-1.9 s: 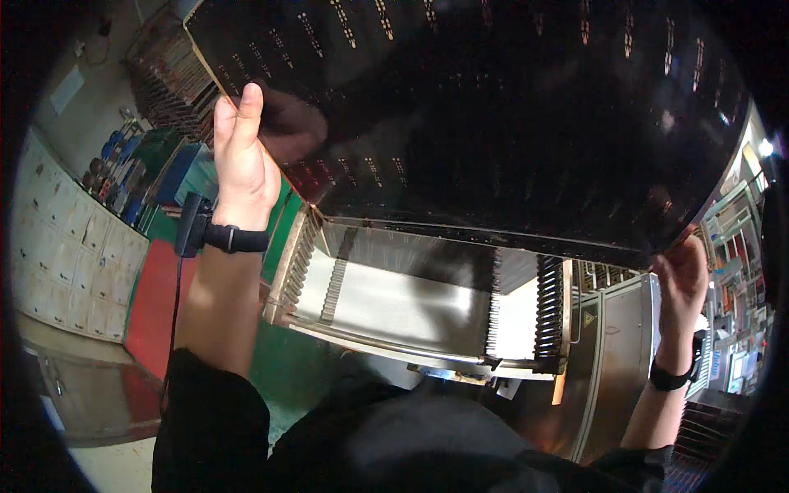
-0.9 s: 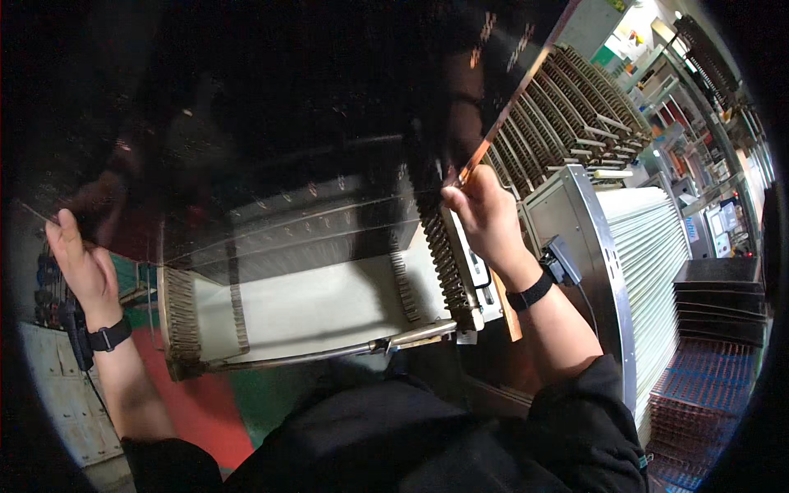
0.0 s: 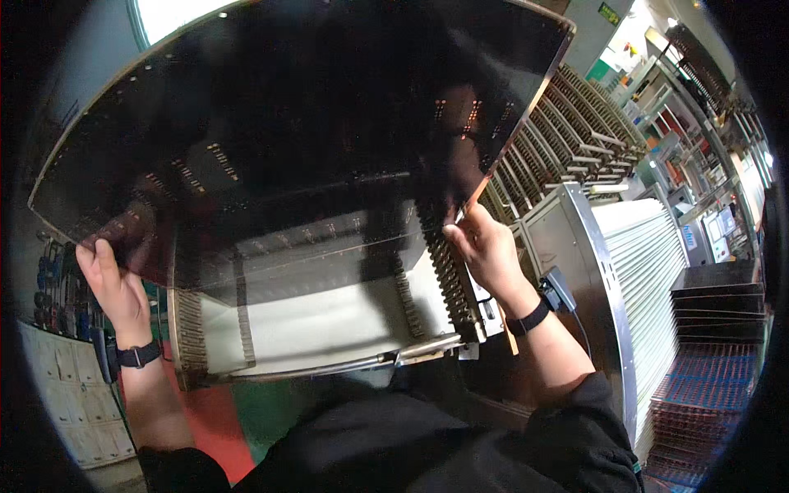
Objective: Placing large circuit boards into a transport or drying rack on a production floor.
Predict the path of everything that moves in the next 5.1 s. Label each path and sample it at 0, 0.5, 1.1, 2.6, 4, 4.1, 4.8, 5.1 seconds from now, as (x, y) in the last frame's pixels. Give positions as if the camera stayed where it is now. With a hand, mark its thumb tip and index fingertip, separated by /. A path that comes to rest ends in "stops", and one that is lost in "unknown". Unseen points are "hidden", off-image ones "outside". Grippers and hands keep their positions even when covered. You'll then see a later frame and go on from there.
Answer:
metal slotted board rack: (320, 308) (320, 308) (320, 308) (320, 308) (318, 307) (319, 307) (336, 246) (399, 205)
black copper-edged circuit boards: (302, 136) (252, 156) (263, 144) (260, 166) (349, 180) (348, 184) (346, 245) hidden
left hand: (95, 240)/(94, 219) (106, 228)/(100, 214) (109, 224)/(106, 219) (118, 255)/(82, 242) (309, 168)/(305, 91) (302, 167)/(304, 101) (312, 282)/(318, 228) (308, 377)/(319, 348)
right hand: (451, 228)/(462, 219) (472, 214)/(474, 209) (467, 220)/(474, 217) (474, 237)/(482, 215) (380, 359)/(395, 347) (380, 361)/(396, 352) (493, 264)/(510, 218) (704, 258)/(714, 270)

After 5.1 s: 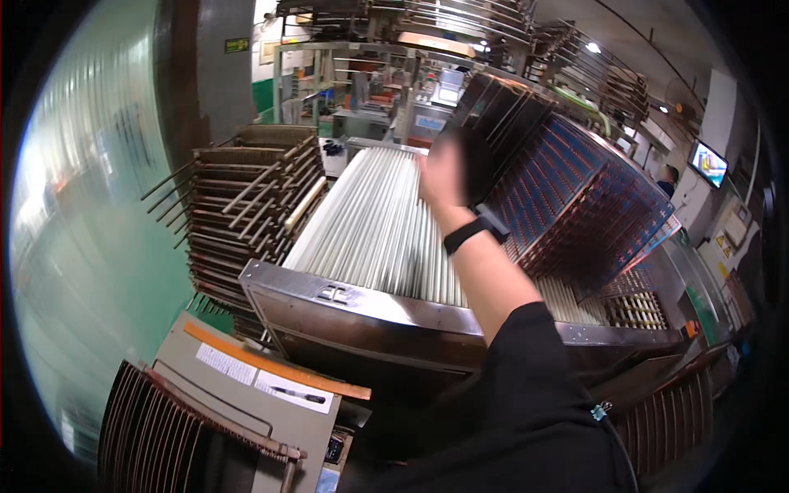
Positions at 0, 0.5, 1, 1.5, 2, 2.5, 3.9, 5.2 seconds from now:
stack of black copper-edged circuit boards: (499, 129) (474, 148) (449, 146) (450, 143) (447, 132) (386, 131) hidden hidden
right hand: (411, 156)/(436, 146) (522, 108)/(554, 128) (470, 92)/(491, 95) (480, 93)/(486, 96) (505, 68)/(515, 76) (469, 35)/(468, 33) unknown

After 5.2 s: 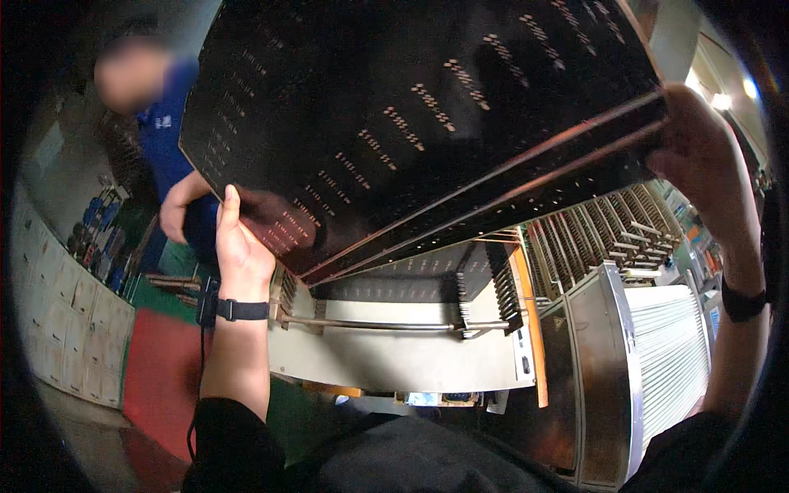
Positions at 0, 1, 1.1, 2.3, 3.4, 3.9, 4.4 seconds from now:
stack of black copper-edged circuit boards: (413, 123) (401, 155) (402, 155) (413, 178) (426, 187) (401, 175) (408, 190)
left hand: (227, 187)/(244, 177) (251, 196)/(253, 186) (249, 196)/(252, 186) (276, 193)/(273, 188) (261, 201)/(262, 195) (262, 208)/(262, 198) (253, 219)/(254, 212)
right hand: (645, 148)/(637, 108) (553, 230)/(552, 201) (552, 230)/(552, 200) (525, 257)/(535, 246) (519, 268)/(522, 253) (543, 264)/(551, 253) (515, 262)/(524, 242)

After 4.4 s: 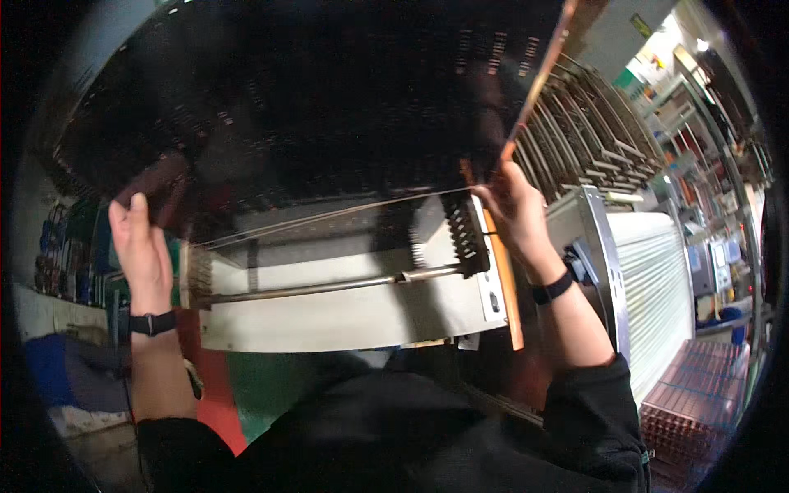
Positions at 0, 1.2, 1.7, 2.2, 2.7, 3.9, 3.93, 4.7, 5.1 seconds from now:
stack of black copper-edged circuit boards: (320, 105) (329, 115) (338, 120) (315, 121) (337, 119) (339, 131) (329, 130) (316, 147) (341, 184)
left hand: (140, 190)/(144, 180) (136, 202)/(140, 190) (138, 194)/(145, 180) (142, 197)/(144, 181) (132, 210)/(136, 194) (134, 228)/(135, 210) (129, 231)/(131, 211) (151, 236)/(147, 215) (150, 242)/(147, 213)
right hand: (483, 190)/(494, 164) (486, 206)/(500, 194) (490, 211)/(501, 194) (512, 207)/(520, 190) (484, 216)/(492, 200) (486, 225)/(493, 210) (483, 224)/(491, 210) (516, 230)/(519, 228) (491, 238)/(498, 228)

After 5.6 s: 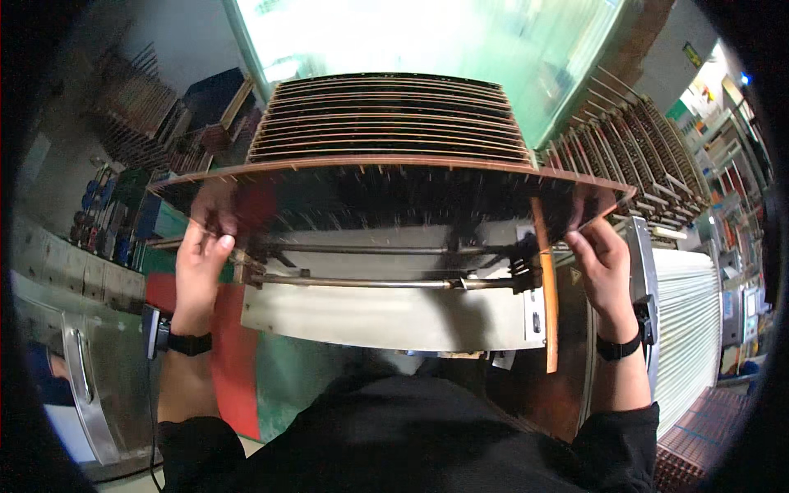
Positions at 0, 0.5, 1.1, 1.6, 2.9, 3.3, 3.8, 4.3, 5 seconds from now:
metal slotted board rack: (388, 216) (388, 216) (388, 216) (388, 216) (388, 189) (374, 178) (365, 181) (406, 193) (417, 218)
stack of black copper-edged circuit boards: (394, 203) (398, 211) (385, 234) (385, 234) hidden hidden hidden hidden hidden
left hand: (226, 236)/(217, 196) (160, 214)/(134, 191) (212, 224)/(220, 214) (350, 326)/(357, 308) (439, 292)/(434, 284) (442, 289)/(437, 288) (432, 329)/(447, 312) (229, 290)/(239, 286) (198, 240)/(211, 234)
right hand: (571, 239)/(573, 233) (610, 174)/(621, 128) (563, 231)/(556, 216) (462, 306)/(471, 285) (460, 298)/(459, 290) (459, 297)/(461, 279) (474, 298)/(481, 283) (507, 288)/(506, 288) (507, 299)/(518, 306)

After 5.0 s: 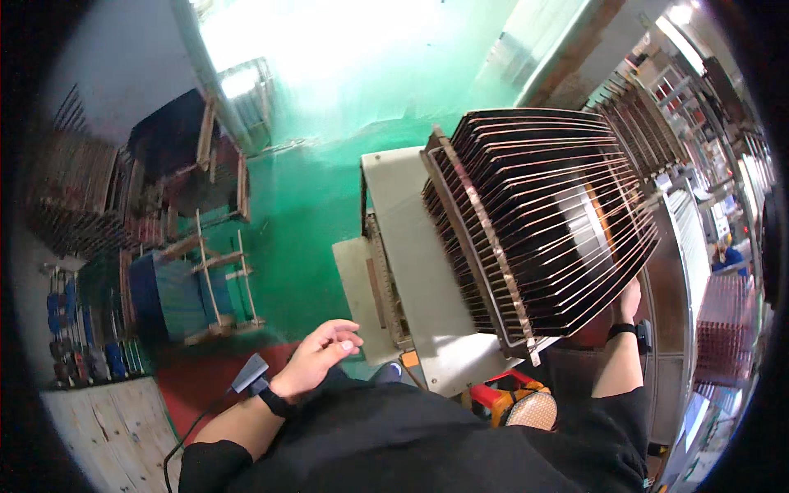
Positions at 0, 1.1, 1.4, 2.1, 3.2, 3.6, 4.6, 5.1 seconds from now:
metal slotted board rack: (536, 228) (550, 206) (489, 133) (434, 71) (404, 48) (343, 29) (218, 35) (185, 43)
left hand: (350, 344)/(358, 326) (438, 111)/(442, 120) (411, 43)/(416, 63) (367, 44)/(369, 53) (358, 45)/(351, 50) (301, 38)/(293, 43) (193, 49)/(190, 56) (157, 57)/(155, 63)
right hand: (622, 273)/(622, 275) (630, 364)/(612, 365) (584, 257)/(568, 259) (541, 129)/(534, 134) (477, 51)/(474, 59) (394, 12)/(392, 19) (242, 9)/(244, 12) (209, 20)/(211, 22)

